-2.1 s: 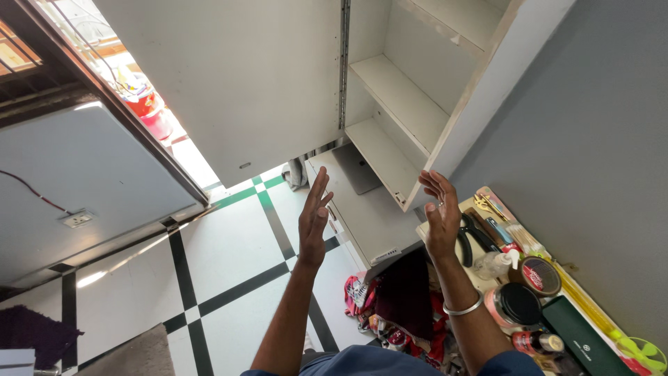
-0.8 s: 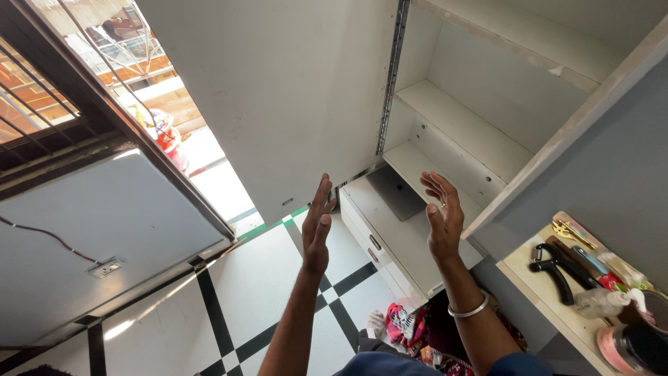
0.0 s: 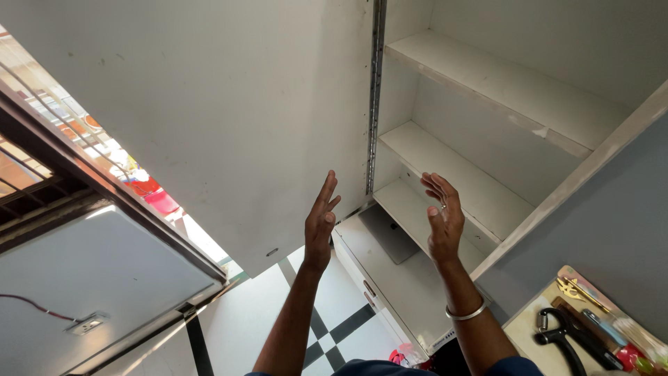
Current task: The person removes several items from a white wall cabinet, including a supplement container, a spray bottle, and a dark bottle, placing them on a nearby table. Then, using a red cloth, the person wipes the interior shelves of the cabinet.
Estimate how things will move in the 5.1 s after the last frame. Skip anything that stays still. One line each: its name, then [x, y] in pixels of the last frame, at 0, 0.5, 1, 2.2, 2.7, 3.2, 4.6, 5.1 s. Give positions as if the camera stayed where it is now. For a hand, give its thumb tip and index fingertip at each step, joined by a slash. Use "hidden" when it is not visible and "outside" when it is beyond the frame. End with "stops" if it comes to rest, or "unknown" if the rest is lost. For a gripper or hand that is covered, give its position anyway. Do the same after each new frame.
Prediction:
left hand: [328, 213]/[329, 175] [331, 182]/[334, 149] [332, 166]/[338, 138] [320, 90]/[345, 70] [326, 74]/[355, 51] [347, 64]/[369, 35] outside outside
right hand: [430, 205]/[434, 175] [428, 180]/[434, 152] [425, 170]/[434, 145] [392, 108]/[416, 87] [400, 88]/[426, 65] [426, 71]/[450, 43] outside outside

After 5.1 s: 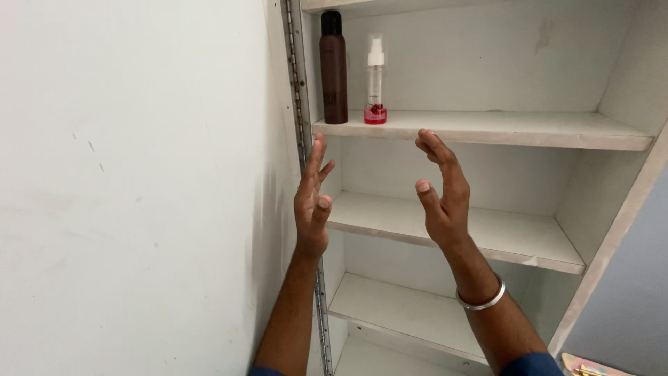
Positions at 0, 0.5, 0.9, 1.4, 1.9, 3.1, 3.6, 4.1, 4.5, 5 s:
clear spray bottle with red base: [375, 82] [375, 82] [375, 82] [375, 82] [375, 82] [395, 95] [400, 112] [417, 150] [453, 195] [584, 305]
left hand: [324, 199]/[317, 143] [334, 187]/[320, 130] [333, 181]/[320, 126] [336, 172]/[321, 119] [332, 174]/[320, 121] [332, 184]/[324, 132] [330, 197]/[324, 142] [335, 222]/[329, 164] [357, 240]/[346, 178] [440, 313]/[419, 234]
right hand: [421, 177]/[427, 135] [405, 152]/[416, 113] [390, 143]/[404, 104] [384, 133]/[399, 96] [377, 134]/[389, 99] [392, 135]/[392, 119] [406, 149]/[409, 134] [427, 183]/[431, 172] [450, 219]/[482, 194] [523, 294]/[553, 265]

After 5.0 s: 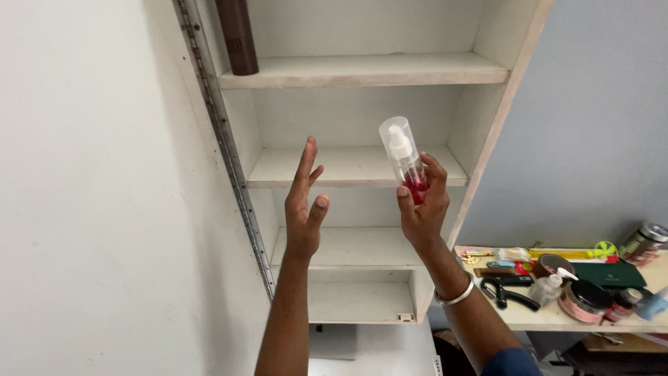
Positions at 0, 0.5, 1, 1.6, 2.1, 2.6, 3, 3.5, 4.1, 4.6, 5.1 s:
clear spray bottle with red base: [406, 161] [499, 194] [597, 234] outside outside outside outside outside outside outside outside
left hand: [326, 200]/[310, 144] [409, 228]/[391, 173] [497, 251]/[476, 200] [577, 262]/[570, 216] [607, 271]/[615, 235] [628, 292]/[644, 264] outside outside outside outside outside
right hand: [403, 183]/[423, 155] [494, 218]/[505, 194] [591, 263]/[598, 237] outside outside outside outside outside outside outside outside

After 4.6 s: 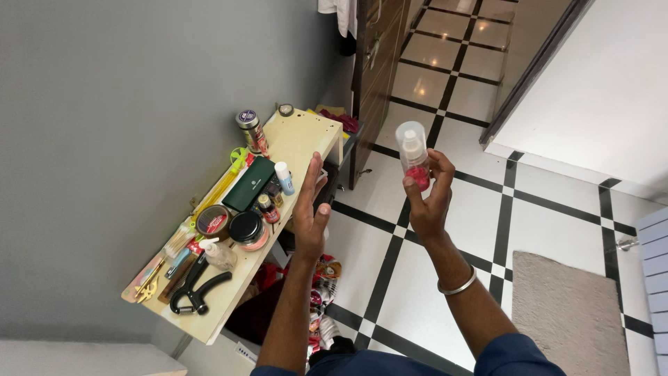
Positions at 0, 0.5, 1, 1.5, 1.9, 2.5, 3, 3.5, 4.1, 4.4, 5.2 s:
clear spray bottle with red base: [413, 156] [368, 110] [316, 103] [288, 91] [269, 76] [256, 100] [258, 119] [258, 125] [254, 121] stops
left hand: [326, 204]/[313, 159] [280, 148]/[271, 114] [231, 138]/[229, 111] [218, 126]/[205, 109] [219, 115]/[197, 107] [230, 119]/[204, 123] unknown
right hand: [409, 178]/[430, 153] [360, 133]/[383, 106] [310, 124]/[328, 94] [284, 112]/[297, 78] [269, 98]/[280, 52] [263, 118]/[250, 80] [265, 132]/[254, 112] [265, 136]/[254, 118] [270, 128]/[249, 104] [266, 114]/[245, 91] [254, 83]/[240, 74]

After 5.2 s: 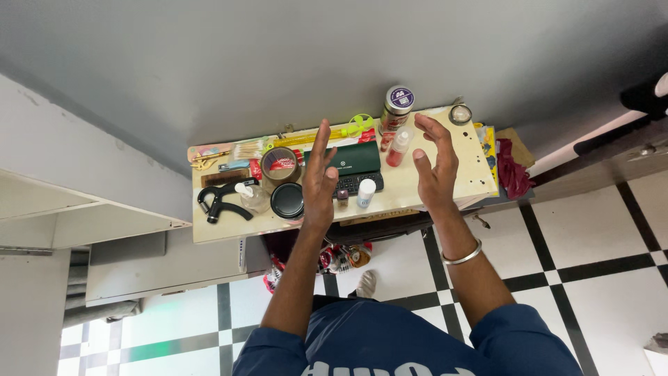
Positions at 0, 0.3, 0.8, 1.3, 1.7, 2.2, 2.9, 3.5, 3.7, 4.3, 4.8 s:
left hand: [331, 170]/[321, 125] [304, 198]/[296, 145] [225, 267]/[220, 203] [151, 315]/[146, 247] [112, 330]/[91, 268] [98, 361]/[62, 306] outside outside outside outside outside
right hand: [415, 148]/[423, 118] [405, 172]/[410, 132] [332, 228]/[334, 179] [272, 254]/[271, 201] [229, 243]/[220, 189] [205, 246]/[185, 199] [106, 311]/[82, 265] outside outside outside outside

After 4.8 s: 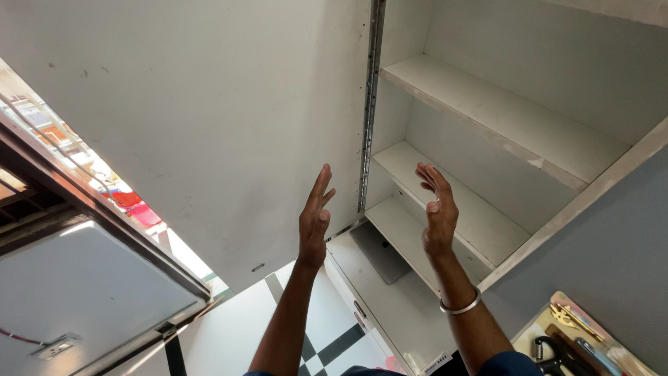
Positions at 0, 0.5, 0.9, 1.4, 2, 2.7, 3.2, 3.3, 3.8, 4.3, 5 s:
left hand: [325, 211]/[323, 169] [327, 177]/[324, 140] [324, 154]/[326, 121] [310, 98]/[322, 69] [302, 55]/[323, 24] [314, 9]/outside outside outside outside outside outside
right hand: [432, 203]/[430, 166] [434, 172]/[431, 138] [426, 152]/[428, 122] [401, 108]/[413, 82] [384, 67]/[402, 40] [395, 2]/outside outside outside outside outside outside

